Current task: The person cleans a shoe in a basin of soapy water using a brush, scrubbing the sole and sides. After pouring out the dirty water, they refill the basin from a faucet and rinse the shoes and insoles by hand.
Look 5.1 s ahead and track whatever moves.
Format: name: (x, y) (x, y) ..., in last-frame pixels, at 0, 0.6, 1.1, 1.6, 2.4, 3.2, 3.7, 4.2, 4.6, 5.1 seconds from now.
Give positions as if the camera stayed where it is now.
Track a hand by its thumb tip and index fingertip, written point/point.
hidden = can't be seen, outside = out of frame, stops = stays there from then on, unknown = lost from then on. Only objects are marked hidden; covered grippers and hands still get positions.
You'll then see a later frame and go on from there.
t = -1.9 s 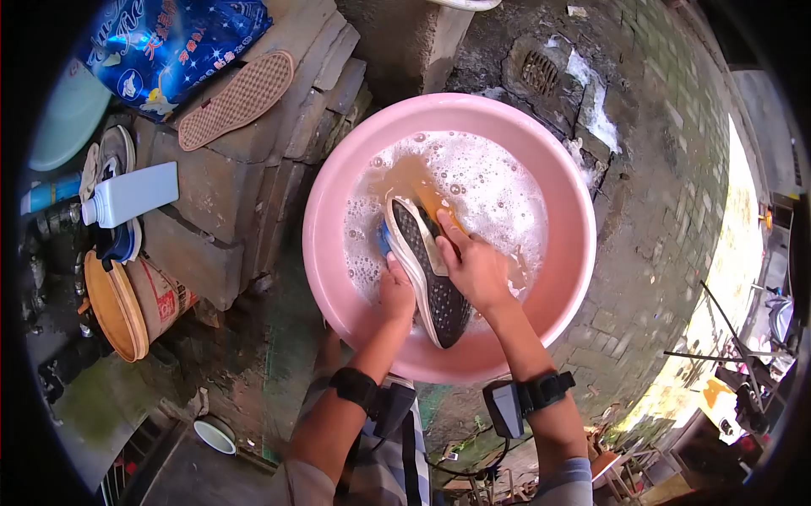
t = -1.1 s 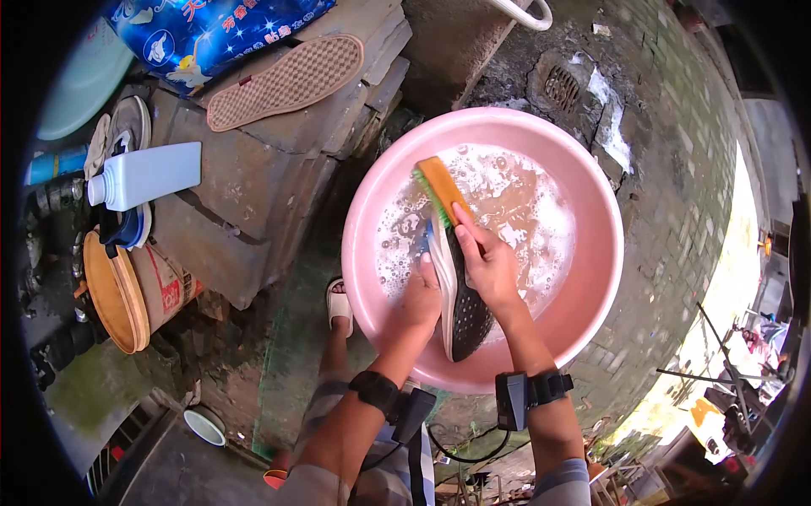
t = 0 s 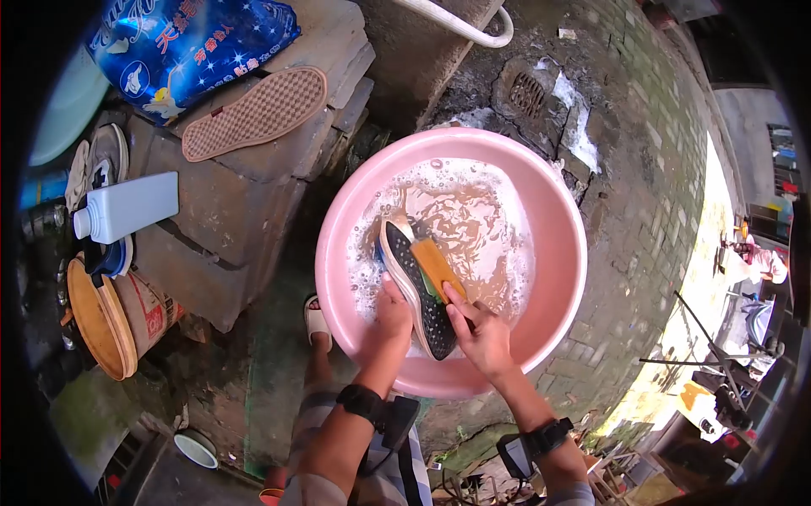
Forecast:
gray and blue sneaker: (416, 286) (393, 275) (432, 279) (410, 298) (425, 264) (428, 258) (442, 262) (452, 265) (445, 279) (444, 285)
wooden brush with green bristles: (441, 275) (483, 269) (497, 266) (453, 275) (453, 234) (455, 333) (423, 335) (421, 338) (446, 207) (430, 232)
left hand: (387, 273)/(399, 282) (381, 278)/(390, 274) (405, 309)/(397, 300) (378, 232)/(374, 218) (415, 316)/(395, 288) (431, 319)/(401, 275) (430, 329)/(410, 279) (438, 329)/(415, 278) (442, 330)/(416, 280) (435, 332)/(410, 285)
right hand: (453, 313)/(451, 289) (446, 304)/(445, 278) (442, 323)/(468, 254) (461, 303)/(450, 261) (449, 272)/(461, 239) (467, 362)/(472, 337) (462, 368)/(458, 343) (462, 373)/(460, 349) (474, 234)/(476, 214) (452, 275)/(451, 248)

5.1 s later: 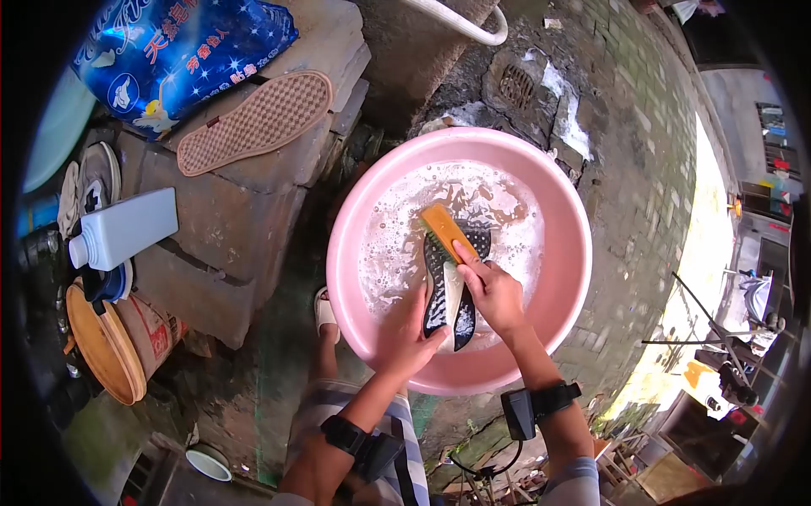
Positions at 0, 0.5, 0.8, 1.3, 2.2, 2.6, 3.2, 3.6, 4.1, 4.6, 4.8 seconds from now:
gray and blue sneaker: (454, 283) (451, 283) (458, 277) (455, 278) (480, 260) (549, 285) (535, 269) (530, 289) (541, 296) (379, 280) (225, 263)
wooden brush with green bristles: (451, 237) (489, 264) (496, 223) (519, 243) (449, 262) stops
left hand: (448, 331)/(420, 286) (452, 333)/(426, 285) (448, 337)/(426, 287) (454, 329)/(430, 287) (389, 330)/(390, 303) (390, 337)/(393, 310) (382, 336)/(384, 313) (387, 333)/(387, 307) (426, 357)/(423, 321) (265, 391)/(225, 318) (192, 365)/(154, 345)
right hand: (462, 274)/(459, 247) (487, 298)/(492, 274) (496, 241)/(497, 225) (501, 283)/(536, 242) (459, 299)/(517, 255) (519, 337)/(596, 283) (507, 322)/(580, 264) (517, 315)/(563, 275) (525, 325)/(572, 287) (372, 365)/(372, 302) (385, 307)/(420, 264)

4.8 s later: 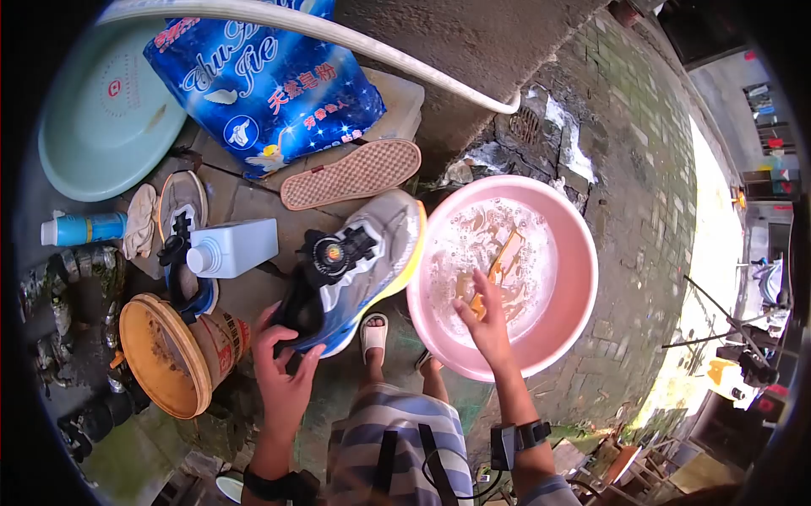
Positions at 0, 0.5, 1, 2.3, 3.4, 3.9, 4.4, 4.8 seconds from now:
gray and blue sneaker: (355, 271) (315, 267) (325, 271) stops
wooden brush with green bristles: (498, 269) (498, 269) (498, 269) (498, 269) (510, 263) (589, 275) (609, 301) (542, 324)
left hand: (320, 349)/(292, 332) (286, 335)/(264, 333) (282, 358)/(249, 340) (411, 282)/(410, 270) (394, 319)/(382, 291) (389, 332)/(383, 304) (394, 338)/(397, 314) (497, 372)/(495, 346)
right hand: (456, 305)/(478, 273) (471, 304)/(490, 270) (402, 258)/(395, 233) (416, 326)/(436, 302) (508, 292)/(512, 274) (572, 295)/(563, 267) (582, 310)/(581, 277) (522, 324)/(517, 305)

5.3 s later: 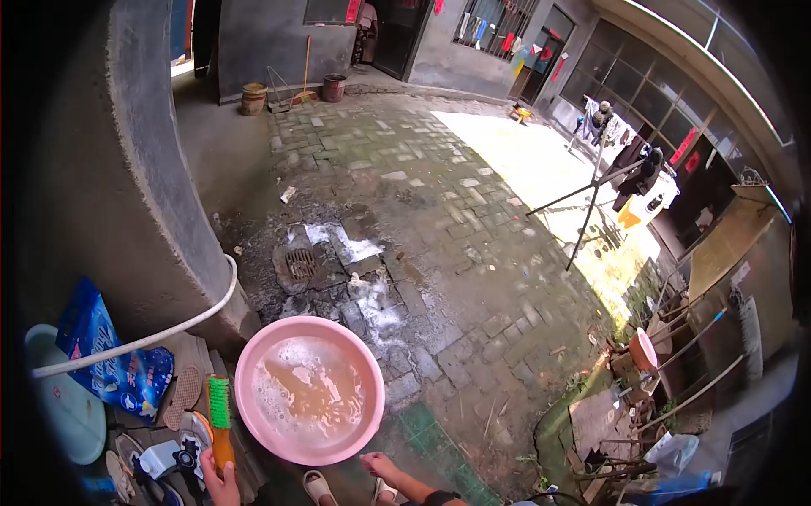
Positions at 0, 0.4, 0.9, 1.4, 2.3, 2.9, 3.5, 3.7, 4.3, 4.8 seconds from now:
wooden brush with green bristles: (221, 426) (203, 393) (184, 373) (185, 391) (184, 398) (200, 408) (248, 472) outside hidden outside
pink plastic basin: (309, 390) (311, 390) (298, 350) (306, 357) (285, 279) (297, 285) (389, 368) (343, 427) hidden hidden
left hand: (229, 465)/(213, 448) (200, 433)/(189, 415) (174, 416)/(165, 393) (170, 425)/(163, 407) (161, 431)/(153, 416) (179, 453)/(169, 436) outside outside unknown
right hand: (356, 453)/(358, 460) (325, 454)/(320, 456) (322, 380)/(325, 387) (333, 415)/(329, 415) (269, 264)/(282, 264) (284, 286)/(290, 282) (464, 379)/(464, 384) (452, 445)/(444, 439) outside outside

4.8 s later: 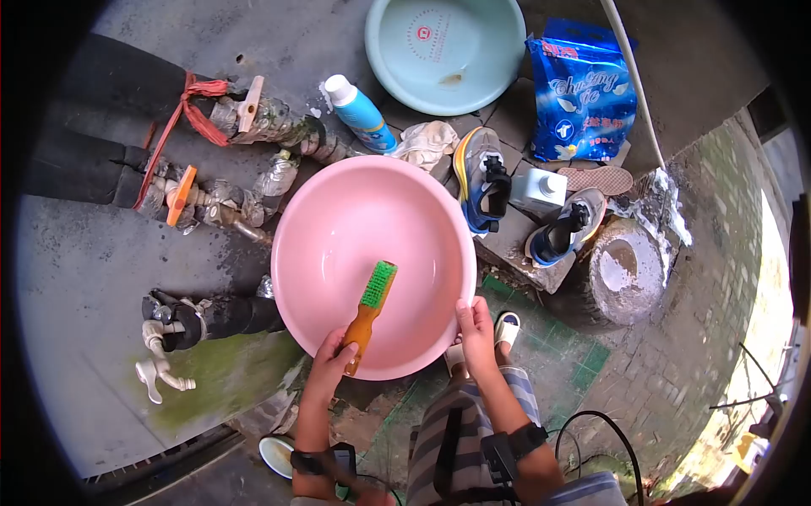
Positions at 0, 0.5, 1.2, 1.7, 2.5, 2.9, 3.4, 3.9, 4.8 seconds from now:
gray and blue sneaker: (565, 228) (565, 228) (542, 247) (530, 245) (564, 272) (381, 298) (371, 301) (370, 309) (370, 309)
gray and blue sneaker: (483, 180) (483, 180) (483, 180) (494, 199) (461, 232) (313, 309) (330, 310) stops
wooden brush with green bristles: (369, 314) (387, 304) (389, 274) stops
pink plastic basin: (374, 267) (369, 268) (377, 277) (376, 281) (375, 280) (376, 279) (379, 277) (376, 280) (369, 284)
left hand: (356, 347)/(356, 331) (385, 337)/(378, 320) (411, 381)/(419, 353) (398, 387)/(407, 365) (393, 385)/(400, 375) (393, 384)/(397, 372) (395, 384)/(396, 366) (389, 393)/(382, 372) (365, 374)/(339, 351)
right hand: (460, 303)/(456, 310) (543, 257)/(554, 232) (504, 251)/(505, 204) (508, 239)/(512, 225) (510, 297)/(511, 262) (341, 321)/(337, 302) (370, 361)/(350, 332) (223, 226)/(221, 203) (224, 200)/(230, 199)

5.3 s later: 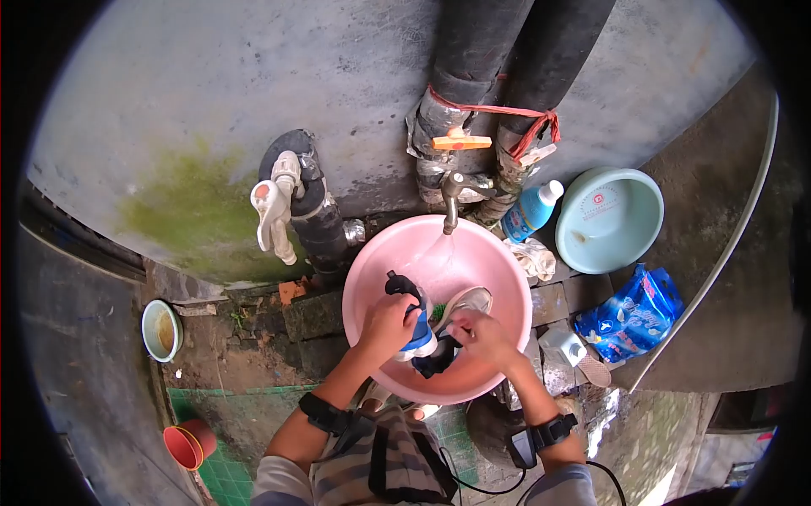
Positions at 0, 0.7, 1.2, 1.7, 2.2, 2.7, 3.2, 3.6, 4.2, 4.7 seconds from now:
gray and blue sneaker: (454, 329) (472, 336) (478, 332) (481, 323) (476, 340) (469, 347) (463, 354) (448, 353) (449, 350) (456, 355)
gray and blue sneaker: (409, 319) (412, 320) (427, 328) (436, 320) (433, 323) (426, 325) (426, 329) (418, 323) (417, 320) (423, 326)
left hand: (415, 313)/(415, 305) (399, 308)/(399, 299) (421, 334)/(406, 313) (441, 343)/(424, 317) (445, 339)/(422, 314) (438, 342)/(415, 316) (432, 351)/(419, 324) (416, 359)/(411, 326) (415, 340)/(411, 313) (427, 335)/(416, 312)
right hand: (450, 327)/(456, 312) (492, 342)/(490, 343) (501, 355)/(497, 356) (480, 349)/(479, 349) (464, 365)/(464, 374) (461, 382)/(454, 380) (587, 357)/(593, 348) (578, 356)/(580, 347) (583, 351)/(587, 352) (580, 346)/(588, 349)

